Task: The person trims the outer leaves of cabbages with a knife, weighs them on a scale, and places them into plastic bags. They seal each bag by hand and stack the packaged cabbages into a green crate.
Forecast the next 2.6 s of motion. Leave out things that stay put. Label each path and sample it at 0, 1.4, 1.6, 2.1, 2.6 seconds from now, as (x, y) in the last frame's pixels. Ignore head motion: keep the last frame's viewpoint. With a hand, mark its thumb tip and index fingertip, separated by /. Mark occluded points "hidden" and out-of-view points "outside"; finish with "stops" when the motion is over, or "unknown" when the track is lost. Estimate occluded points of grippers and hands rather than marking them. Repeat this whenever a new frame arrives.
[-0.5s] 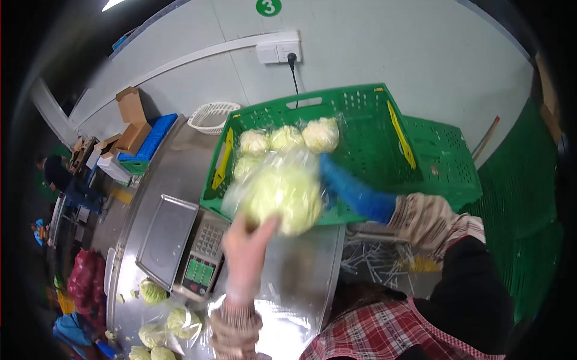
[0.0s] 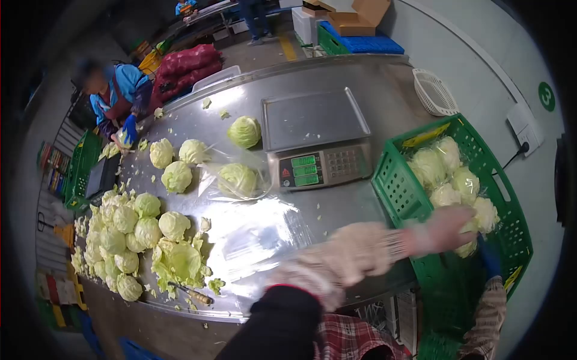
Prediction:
green cabbage in open clear bag: (236, 180) (264, 303) (269, 297) stops
left hand: (465, 237)/(465, 215) (215, 353)/(220, 350) outside outside outside
right hand: (484, 236)/(483, 234) (286, 338)/(298, 328) (307, 357)/(317, 345) outside outside

